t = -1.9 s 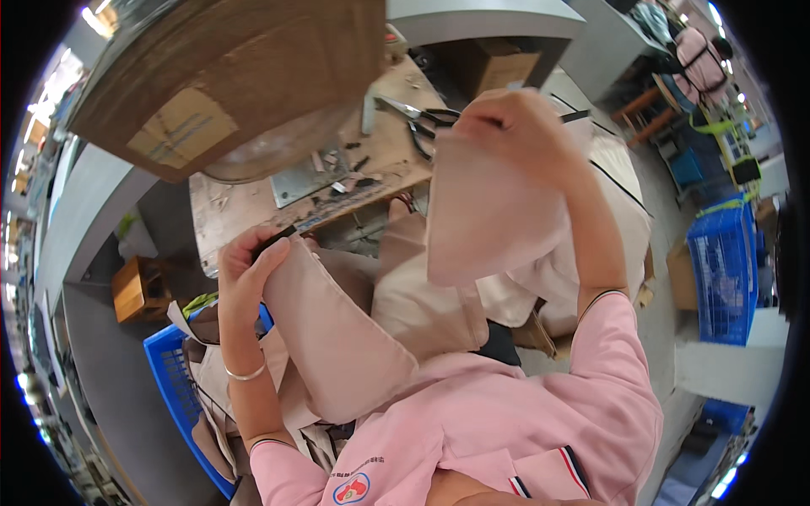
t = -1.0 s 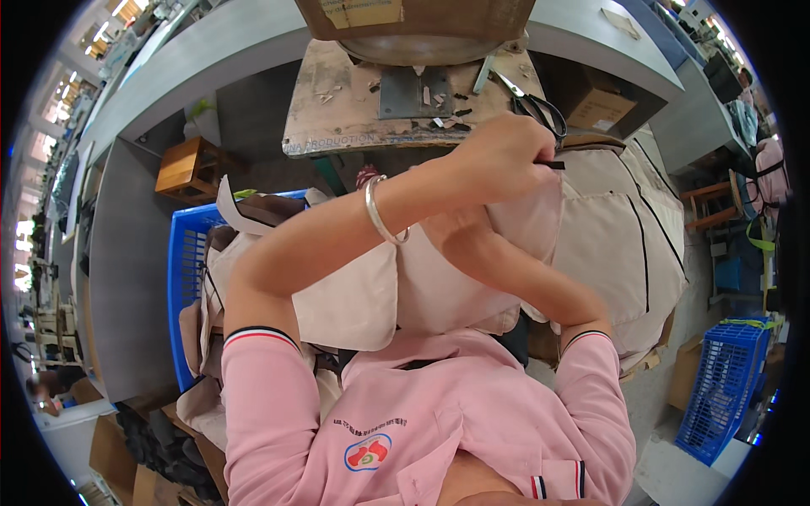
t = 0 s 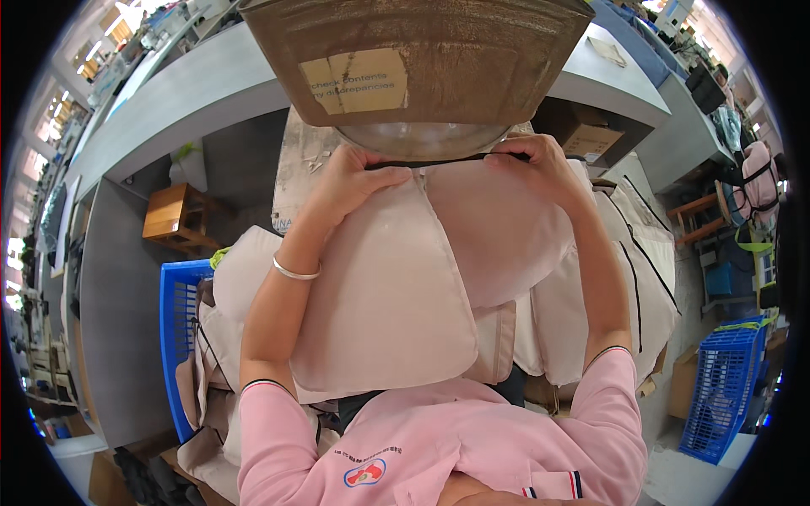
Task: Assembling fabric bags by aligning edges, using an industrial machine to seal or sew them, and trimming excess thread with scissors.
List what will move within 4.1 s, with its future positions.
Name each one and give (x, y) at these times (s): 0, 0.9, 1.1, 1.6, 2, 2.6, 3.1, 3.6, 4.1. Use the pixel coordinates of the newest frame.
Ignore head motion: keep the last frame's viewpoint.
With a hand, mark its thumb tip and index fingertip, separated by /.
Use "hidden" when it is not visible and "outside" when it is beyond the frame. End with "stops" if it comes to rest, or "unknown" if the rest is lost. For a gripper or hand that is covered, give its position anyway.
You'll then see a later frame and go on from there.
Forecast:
beige fabric panel with black trim: (500, 230) (570, 239) (611, 291) (624, 301) stops
beige fabric panel with black trim: (386, 285) (376, 282) (381, 319) (446, 348) (513, 320) (515, 276) (488, 237) (491, 232) (515, 299)
beige fabric panel with black trim: (247, 272) (247, 272) (247, 272) (247, 272) (289, 353) (351, 292) (356, 249) (364, 240) (341, 286)
left hand: (407, 179)/(407, 167) (372, 182)/(372, 180) (428, 229)/(424, 217) (485, 277)/(474, 274) (425, 335)/(427, 328) (418, 227)/(416, 212) (400, 168)/(403, 152) (393, 144)/(387, 123) (427, 237)/(428, 225)
right hand: (496, 164)/(496, 159) (598, 176)/(600, 177) (669, 201)/(671, 202) (520, 316)/(512, 303) (578, 264)/(592, 228) (460, 224)/(463, 205) (438, 166)/(434, 151) (444, 153)/(440, 138) (461, 270)/(458, 263)

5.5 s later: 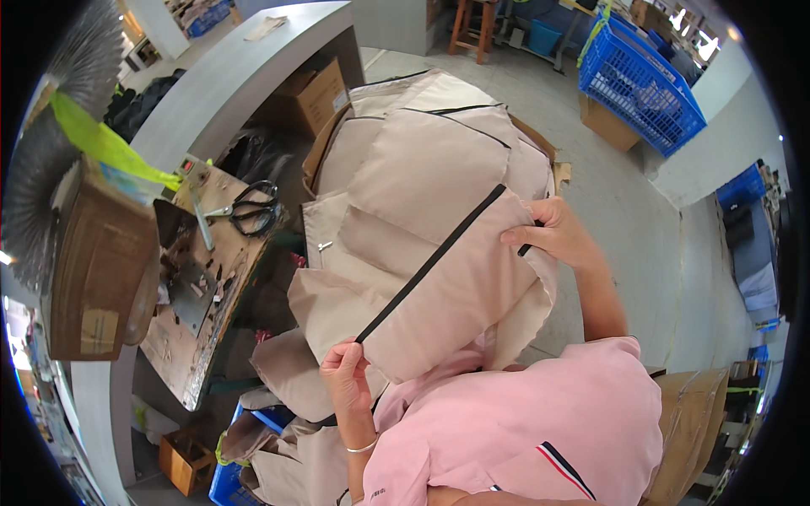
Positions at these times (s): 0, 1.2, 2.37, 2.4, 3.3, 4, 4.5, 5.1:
beige fabric panel with black trim: (449, 291) (360, 160) hidden hidden (344, 169) stops
beige zippered bag piece: (332, 310) (358, 326) (388, 374) (392, 378) (298, 378) (252, 342) (307, 370) (384, 402)
left hand: (354, 346)/(356, 344) (331, 328)/(302, 326) (354, 445)/(337, 420) (354, 447)/(337, 421) (229, 350)/(235, 346) (199, 315)/(196, 311) (303, 392)/(298, 383) (351, 442)/(349, 426)
right hand: (506, 239)/(502, 231) (410, 145)/(414, 121) (354, 340)/(346, 339) (348, 347)/(340, 343) (240, 335)/(227, 332) (209, 296)/(193, 290) (335, 377)/(290, 383) (380, 406)/(349, 409)

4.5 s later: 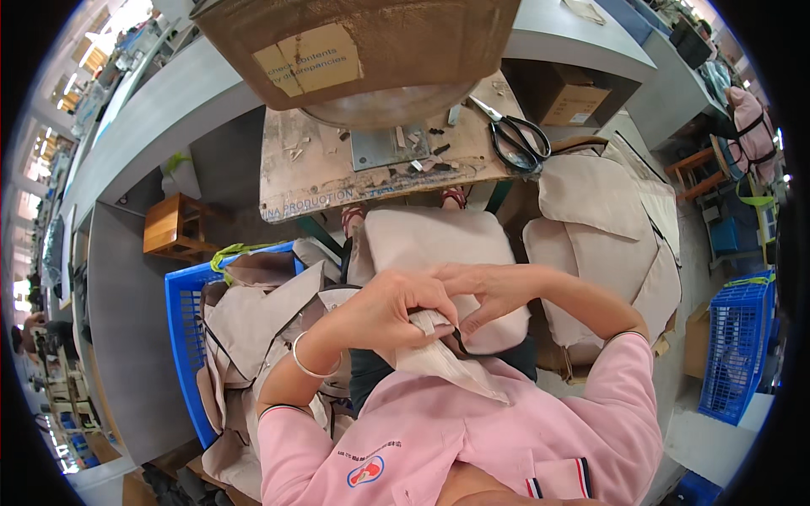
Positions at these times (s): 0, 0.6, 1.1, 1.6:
beige zippered bag piece: (449, 310) (483, 394) (492, 358) (482, 342)
left hand: (437, 328)/(445, 318) (441, 406)/(456, 394) (459, 339)/(459, 331) (426, 305)/(426, 289)
right hand: (461, 335)/(417, 302) (462, 386)/(443, 369) (512, 375)/(511, 360) (461, 299)/(470, 290)

